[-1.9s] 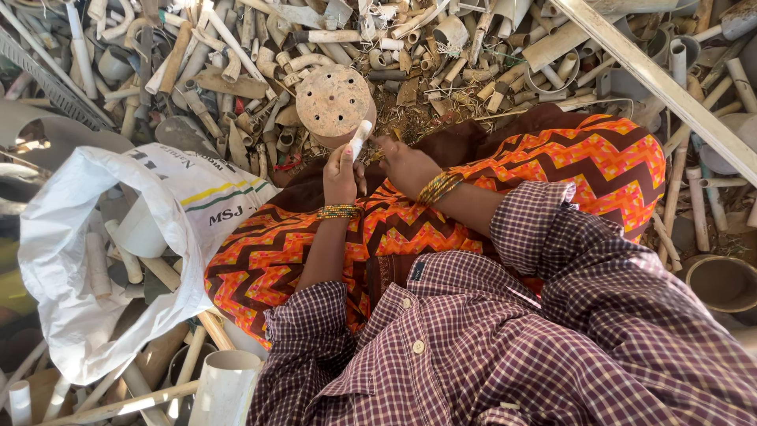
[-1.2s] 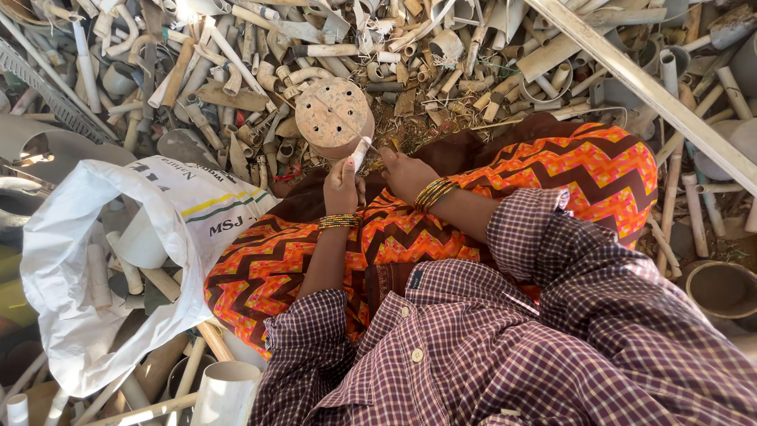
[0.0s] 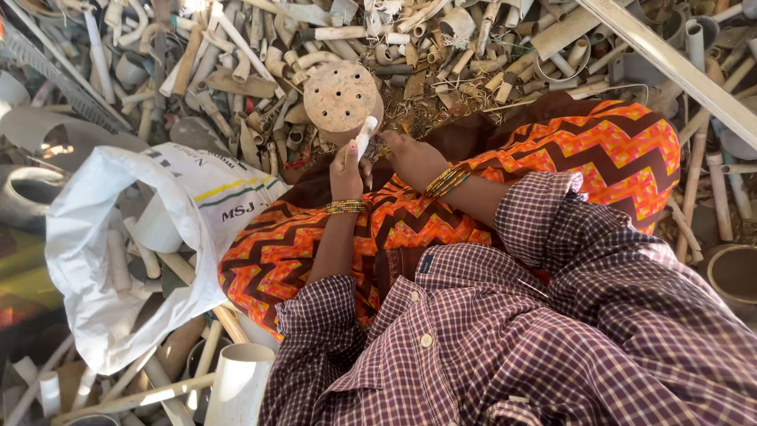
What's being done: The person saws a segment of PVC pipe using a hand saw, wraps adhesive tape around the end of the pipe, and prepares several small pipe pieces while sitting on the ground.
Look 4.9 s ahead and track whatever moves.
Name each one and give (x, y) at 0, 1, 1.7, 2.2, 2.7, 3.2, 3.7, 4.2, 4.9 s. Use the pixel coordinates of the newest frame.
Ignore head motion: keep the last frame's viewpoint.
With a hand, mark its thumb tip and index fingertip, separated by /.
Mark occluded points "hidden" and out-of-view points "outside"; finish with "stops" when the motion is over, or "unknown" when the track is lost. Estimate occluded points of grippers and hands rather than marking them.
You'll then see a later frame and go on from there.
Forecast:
left hand: (349, 141)/(365, 143) (359, 149)/(368, 147) (351, 142)/(367, 140) (339, 139)/(362, 147) (349, 142)/(361, 132) (356, 145)/(357, 128) (358, 150)/(348, 132) stops

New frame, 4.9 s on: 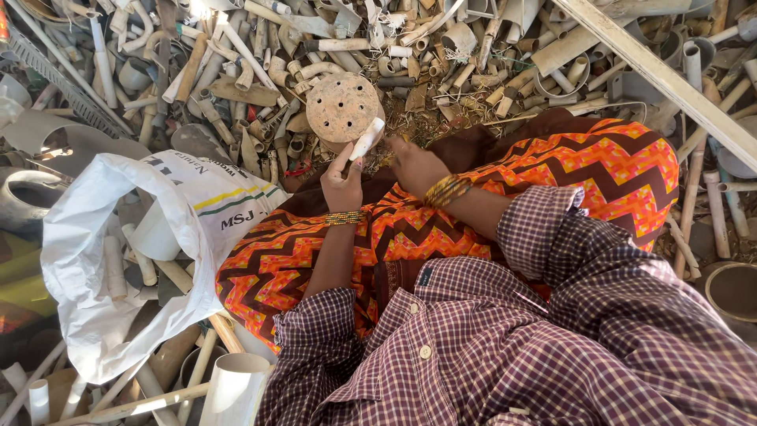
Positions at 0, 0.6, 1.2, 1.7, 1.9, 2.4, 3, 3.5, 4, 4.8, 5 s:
slim white PVC pipe piece: (365, 141) (366, 143) (364, 144) (341, 152) (184, 161) hidden hidden hidden hidden hidden hidden
red-bladed hand saw knife: (378, 128) (381, 117) (383, 121) (385, 124) (386, 125) (392, 136) (405, 169) (546, 82) (497, 96) (424, 105) (424, 106)
left hand: (359, 157)/(347, 144) (357, 161)/(349, 143) (353, 161)/(346, 146) (324, 166)/(320, 157) (205, 207)/(177, 198) (173, 272)/(155, 271) (353, 201)/(347, 184) (390, 187)/(384, 167) (398, 194)/(393, 170) (389, 185)/(381, 166) (386, 182)/(378, 161)
right hand: (391, 165)/(392, 142) (396, 159)/(398, 140) (388, 165)/(384, 146) (386, 161)/(395, 151) (398, 159)/(392, 130) (401, 167)/(404, 146) (441, 199)/(436, 181) (568, 116)/(574, 112) (507, 128)/(516, 122) (411, 137)/(428, 128) (412, 131)/(428, 121)

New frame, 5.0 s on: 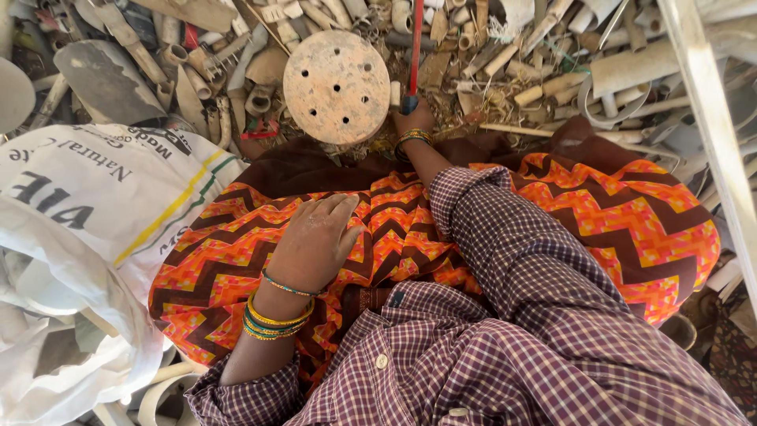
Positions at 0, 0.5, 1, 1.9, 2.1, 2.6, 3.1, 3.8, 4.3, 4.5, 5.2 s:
red-bladed hand saw knife: (413, 80) (440, 20) (363, 39) (365, 26) (366, 23) (380, 2) (337, 39) (321, 48) (327, 56) stops
short white pipe with black-taped end: (395, 93) (387, 52) (343, 158) (306, 166) (299, 168) (244, 173) (259, 172) (274, 172) (323, 178) (326, 172) (312, 172)
strip of black tape: hidden hidden hidden (312, 149) (305, 149) (230, 154) (253, 152) (272, 151) (326, 161) (328, 153) (321, 151)
left hand: (358, 229)/(351, 195) (353, 195)/(333, 175) (346, 175)/(335, 144) (320, 167)/(293, 148) (304, 167)/(295, 142) (223, 171)/(235, 157) (263, 171)/(261, 155) (275, 169)/(283, 155) (337, 188)/(316, 153) (342, 180)/(311, 153) (301, 173)/(320, 169)
right hand: (392, 109)/(413, 100) (395, 80)/(415, 71) (369, 175)/(374, 139) (343, 158)/(352, 141) (346, 151)/(353, 133) (362, 113)/(377, 83) (360, 120)/(355, 72) (315, 117)/(318, 96) (338, 168)/(350, 164) (336, 167)/(348, 160) (345, 149)/(345, 150)

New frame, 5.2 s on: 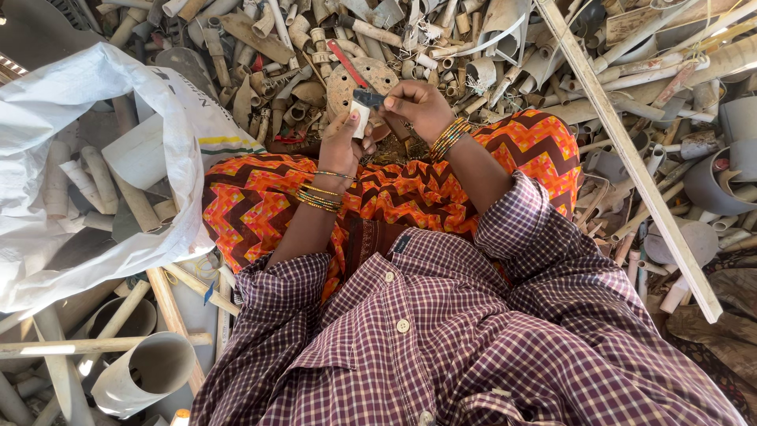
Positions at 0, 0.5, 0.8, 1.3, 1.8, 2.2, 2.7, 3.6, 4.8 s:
short white pipe with black-taped end: (360, 115) (389, 148) (357, 125) (360, 155) (345, 109) (369, 132) (356, 82) (355, 84) (338, 122)
strip of black tape: (370, 99) (406, 97) (393, 89) (451, 65) (454, 48) (370, 123) (153, 304) hidden hidden
left hand: (352, 112)/(365, 116) (378, 140)/(393, 159) (351, 122)/(362, 129) (351, 146)/(359, 164) (344, 119)/(344, 104) (343, 124)/(328, 116) (363, 96)/(348, 91) (367, 93)/(354, 89) (353, 126)/(336, 113)
right hand: (388, 101)/(386, 105) (417, 73)/(415, 75) (415, 65)/(407, 70) (506, 35)/(499, 44) (471, 33)/(472, 30) (393, 117)/(374, 88) (167, 294)/(153, 297) (174, 290)/(182, 285) (335, 167)/(332, 162)

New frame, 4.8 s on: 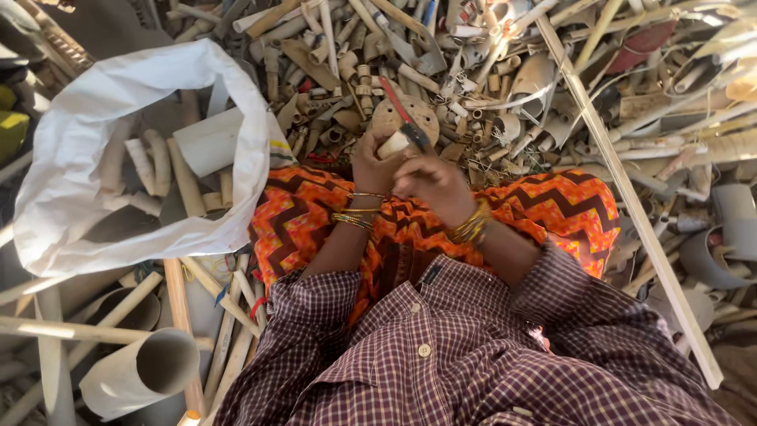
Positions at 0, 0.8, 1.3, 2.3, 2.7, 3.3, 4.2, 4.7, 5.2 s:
short white pipe with black-taped end: (396, 142) (420, 160) (419, 162) (414, 167) (417, 167) (408, 160) (410, 171) (423, 171) (417, 175)
left hand: (410, 147)/(394, 133) (417, 159)/(422, 153) (413, 159)/(424, 158) (408, 153)/(421, 167) (419, 168)/(422, 166) (417, 166)/(411, 165) (414, 180)/(417, 164) (422, 180)/(425, 159) (425, 178)/(420, 171)
right hand: (402, 180)/(398, 176) (442, 153)/(444, 146) (440, 158)/(441, 149) (434, 163)/(435, 147) (443, 157)/(438, 153) (448, 155)/(446, 154) (432, 165)/(436, 161) (444, 164)/(442, 167) (439, 166)/(436, 169)

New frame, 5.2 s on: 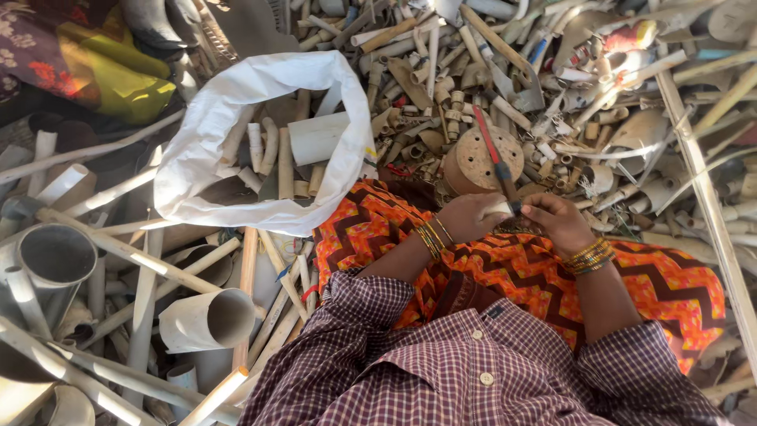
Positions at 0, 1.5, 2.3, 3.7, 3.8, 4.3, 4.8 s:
short white pipe with black-taped end: (499, 211) (495, 206) (495, 204) (484, 199) (481, 187) (487, 213) (483, 219)
left hand: (507, 215)/(502, 207) (506, 217)/(506, 209) (506, 215)/(511, 195) (496, 199)/(494, 197) (492, 190)/(488, 196) (490, 197)/(502, 227) (489, 200)/(493, 237)
right hand: (524, 206)/(520, 208) (521, 206)/(525, 202) (517, 204)/(521, 201) (520, 210)/(527, 213) (542, 200)/(542, 205) (519, 204)/(509, 198) (517, 215)/(514, 207)

